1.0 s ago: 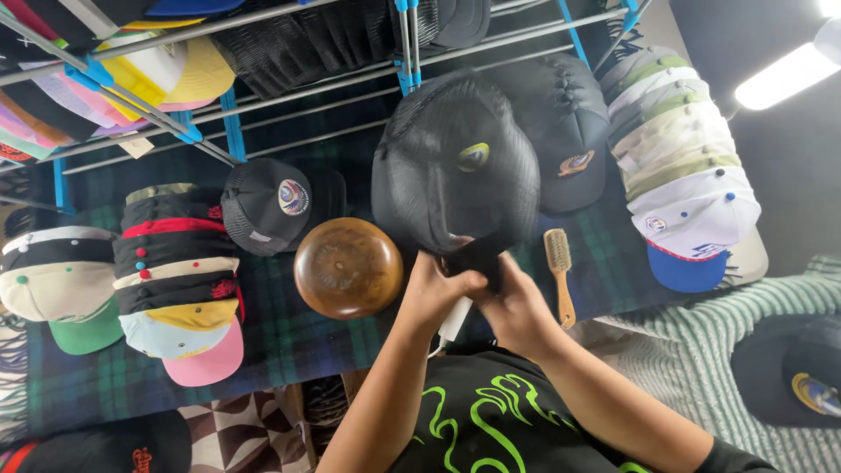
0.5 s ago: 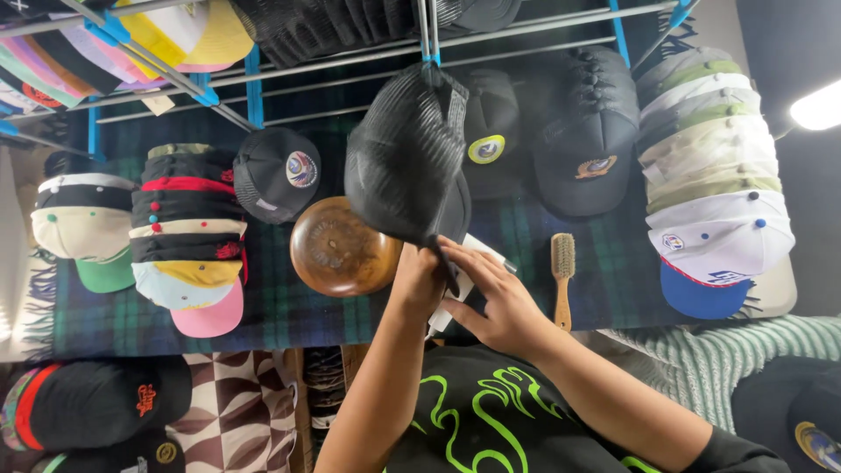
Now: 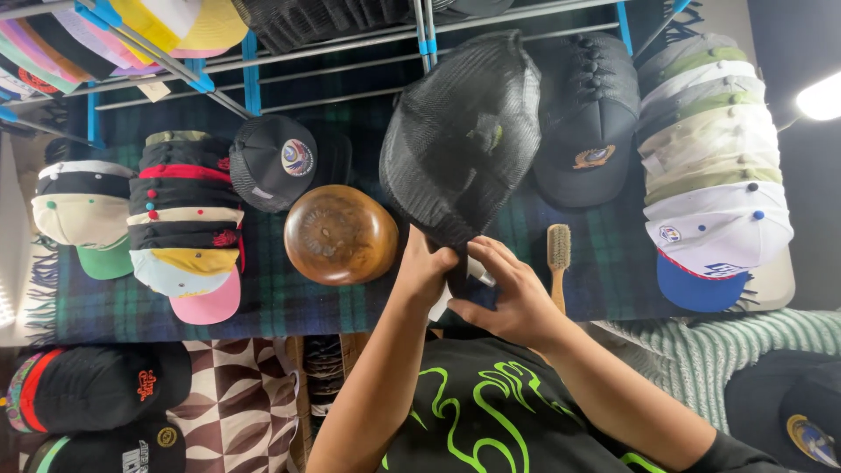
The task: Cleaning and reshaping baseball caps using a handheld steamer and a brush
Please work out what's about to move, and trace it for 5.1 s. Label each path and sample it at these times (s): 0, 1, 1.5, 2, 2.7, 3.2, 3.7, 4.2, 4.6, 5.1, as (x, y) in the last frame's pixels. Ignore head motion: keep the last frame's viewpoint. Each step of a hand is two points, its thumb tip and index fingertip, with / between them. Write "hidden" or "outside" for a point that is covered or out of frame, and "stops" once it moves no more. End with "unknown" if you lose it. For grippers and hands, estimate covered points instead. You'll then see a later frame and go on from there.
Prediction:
black mesh trucker cap: (459, 145) (272, 154) (231, 163) (217, 175) (212, 164) (235, 166) (227, 163) (272, 158) (293, 220) (269, 202)
white handheld steamer: (473, 269) (461, 251) (402, 244) (270, 242) (242, 276) (266, 260) (222, 296) (178, 279) (228, 257) (467, 242)
left hand: (469, 252)/(433, 186) (279, 236)/(284, 213) (240, 242)/(240, 212) (228, 272)/(188, 213) (229, 261)/(188, 206) (235, 254)/(207, 198) (156, 224)/(211, 185) (198, 239)/(255, 212) (226, 255)/(251, 223) (241, 266)/(229, 230)
right hand: (449, 307)/(465, 248) (438, 278)/(462, 274) (425, 297)/(444, 277) (327, 287)/(349, 289) (302, 323)/(320, 322) (315, 310)/(341, 302) (276, 341)/(286, 366) (249, 324)/(263, 347) (301, 309)/(315, 289) (473, 268)/(480, 262)

